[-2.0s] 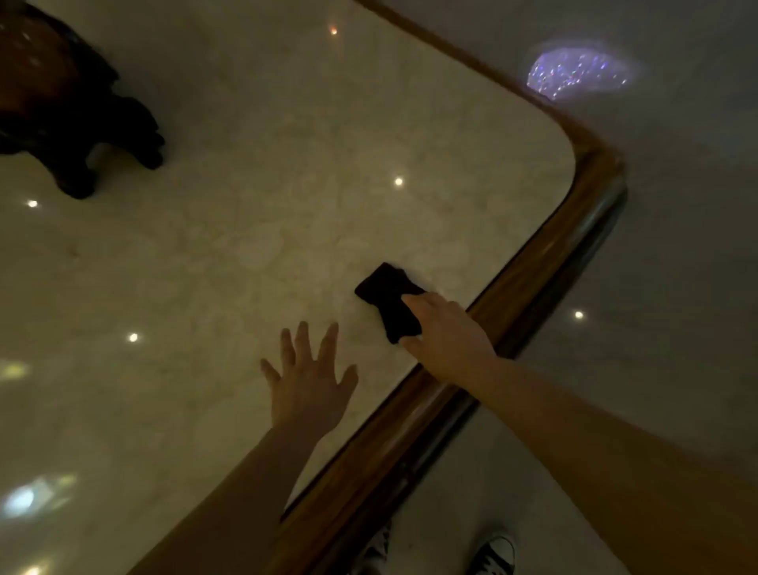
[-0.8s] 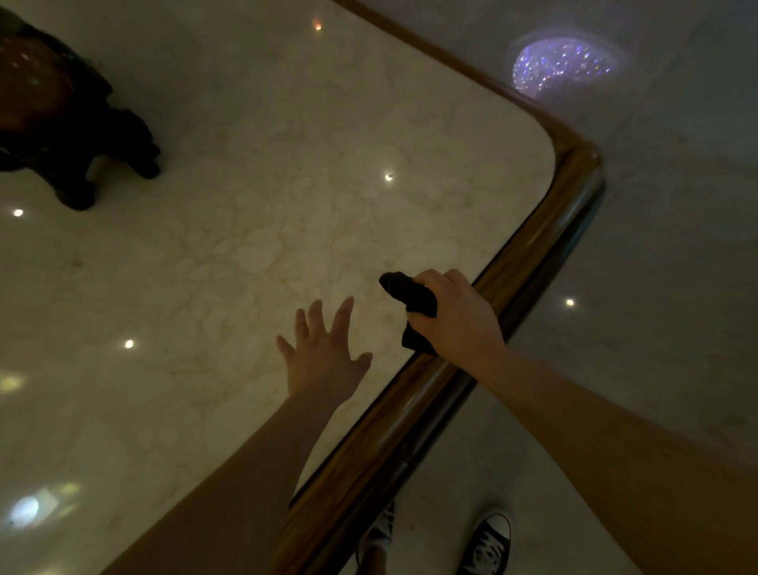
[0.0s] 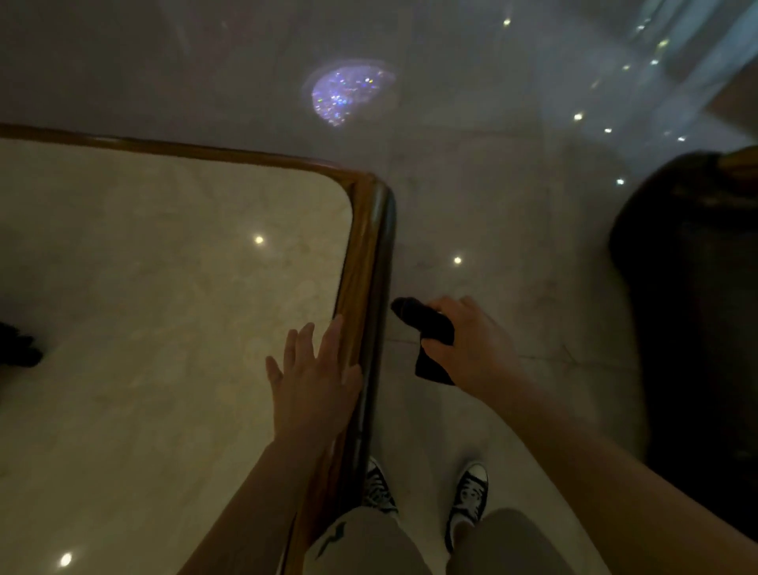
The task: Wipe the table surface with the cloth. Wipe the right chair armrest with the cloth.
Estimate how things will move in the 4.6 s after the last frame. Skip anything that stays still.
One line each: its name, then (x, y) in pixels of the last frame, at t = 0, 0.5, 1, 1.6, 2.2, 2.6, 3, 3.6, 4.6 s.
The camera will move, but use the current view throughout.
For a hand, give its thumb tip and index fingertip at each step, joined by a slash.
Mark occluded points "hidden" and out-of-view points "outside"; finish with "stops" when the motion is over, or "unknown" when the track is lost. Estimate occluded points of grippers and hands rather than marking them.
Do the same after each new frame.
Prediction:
small black cloth: (432, 333) (626, 380) outside outside outside outside outside outside outside
left hand: (355, 360)/(333, 313) (526, 363)/(514, 303) outside outside outside outside outside outside outside
right hand: (426, 334)/(425, 309) (618, 377)/(620, 351) outside outside outside outside outside outside outside

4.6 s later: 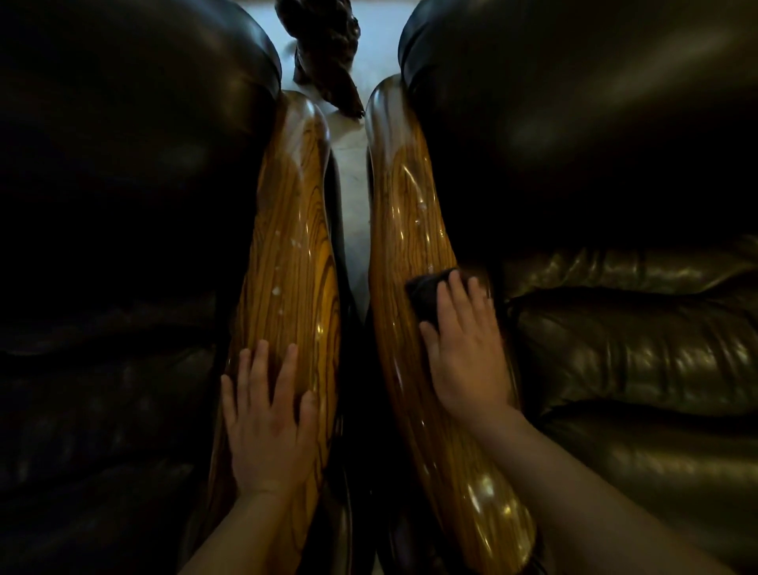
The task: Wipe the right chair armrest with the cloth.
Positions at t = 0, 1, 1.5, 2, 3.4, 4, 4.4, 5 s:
small black cloth: (436, 296) (423, 303) (415, 261) (406, 234) (418, 242) (391, 170) (388, 220) (397, 233)
left hand: (305, 394)/(286, 348) (299, 382)/(284, 349) stops
right hand: (428, 322)/(444, 285) (427, 326)/(433, 286) (409, 280)/(424, 246) (399, 251)/(415, 219) (414, 207)/(404, 204) (366, 186)/(379, 157) (364, 245)/(365, 243) (371, 278)/(371, 236)

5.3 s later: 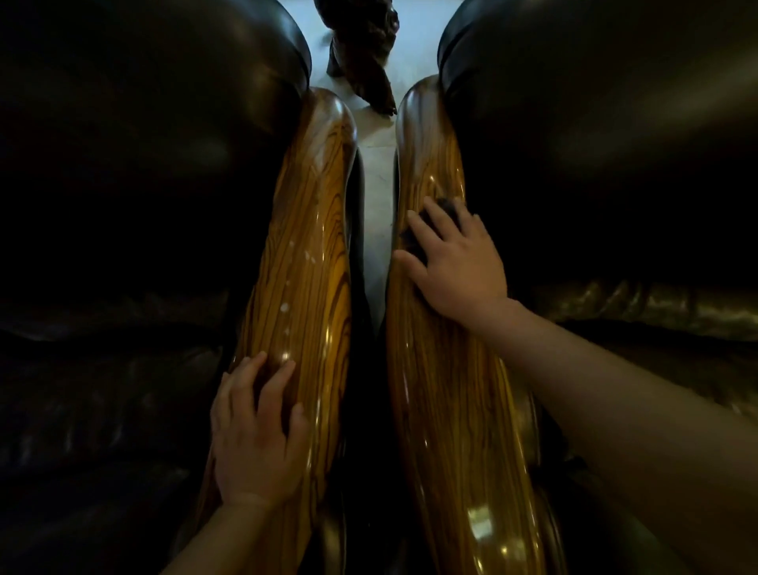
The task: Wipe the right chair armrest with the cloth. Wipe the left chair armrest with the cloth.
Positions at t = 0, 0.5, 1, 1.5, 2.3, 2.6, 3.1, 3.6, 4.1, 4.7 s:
small black cloth: (434, 228) (470, 368) (466, 467) (389, 383) (283, 367) (277, 342) (256, 347) (269, 315) (268, 295) (312, 291)
left hand: (296, 403)/(283, 363) (295, 404)/(285, 367) (294, 405)/(286, 367) (278, 431)/(271, 385) (265, 432)/(258, 392) stops
right hand: (398, 246)/(410, 212) (436, 398)/(440, 350) (433, 509)/(425, 458) (377, 362)/(368, 331) (282, 407)/(270, 373) (264, 363)/(260, 337) (253, 389)/(240, 354) (256, 344)/(255, 309) (251, 324)/(249, 292) (299, 288)/(308, 251)

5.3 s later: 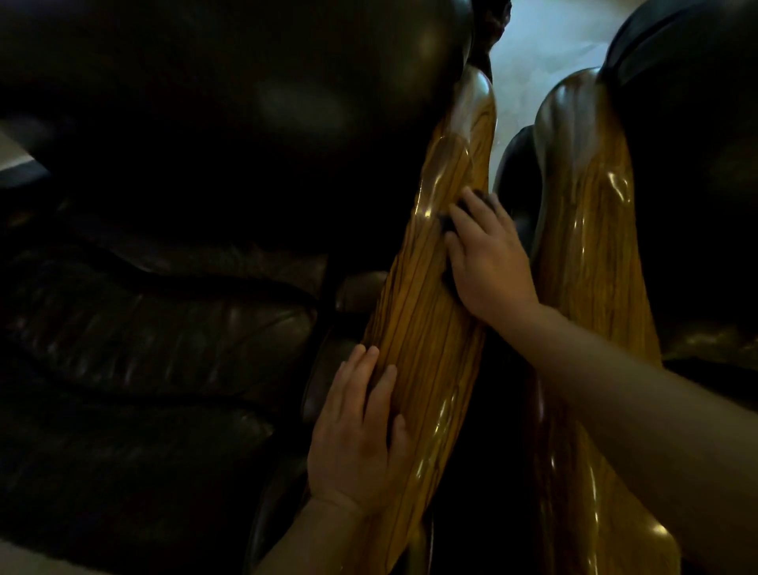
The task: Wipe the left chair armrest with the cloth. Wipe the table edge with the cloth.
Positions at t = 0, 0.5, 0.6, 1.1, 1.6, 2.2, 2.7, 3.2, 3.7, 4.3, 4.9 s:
small black cloth: (458, 229) (428, 253) (432, 208) (429, 170) (425, 213) (411, 310) (399, 369) (372, 392) (345, 452) outside outside
left hand: (397, 413)/(388, 366) (397, 414)/(390, 368) (398, 413)/(391, 367) (399, 414)/(391, 366) (398, 414)/(389, 367) (396, 411)/(389, 370) (393, 521)/(377, 452) outside/(349, 503) outside/(333, 562) outside outside
right hand: (451, 233)/(453, 206) (413, 241)/(406, 219) (420, 178)/(421, 157) (416, 181)/(418, 154) (411, 238)/(408, 201) (407, 356)/(385, 318) (393, 428)/(373, 378) (358, 441)/(354, 385) (335, 513)/(325, 451) outside outside

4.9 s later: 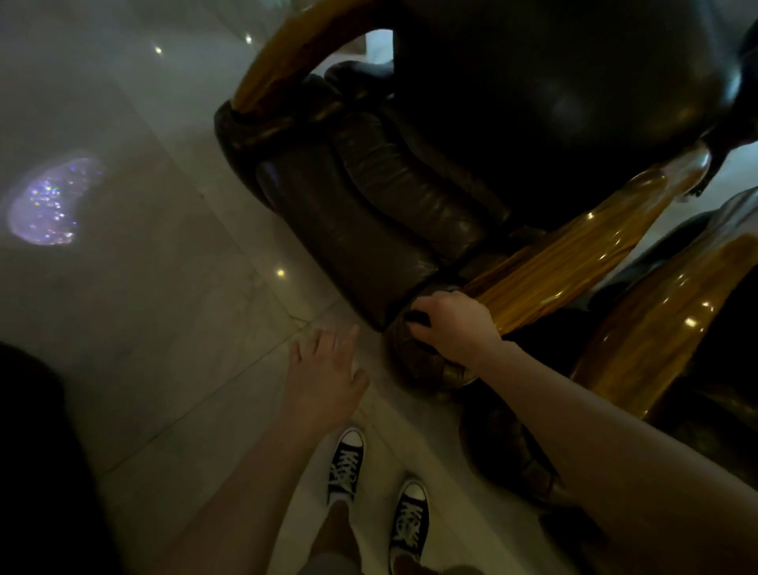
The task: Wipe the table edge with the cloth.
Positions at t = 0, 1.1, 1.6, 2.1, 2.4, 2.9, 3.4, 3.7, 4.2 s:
small black cloth: (419, 320) (97, 468) outside outside outside outside outside outside outside
left hand: (363, 366)/(353, 323) outside outside outside outside outside outside outside outside
right hand: (407, 323)/(409, 314) (55, 463)/(74, 449) outside outside outside outside outside outside outside

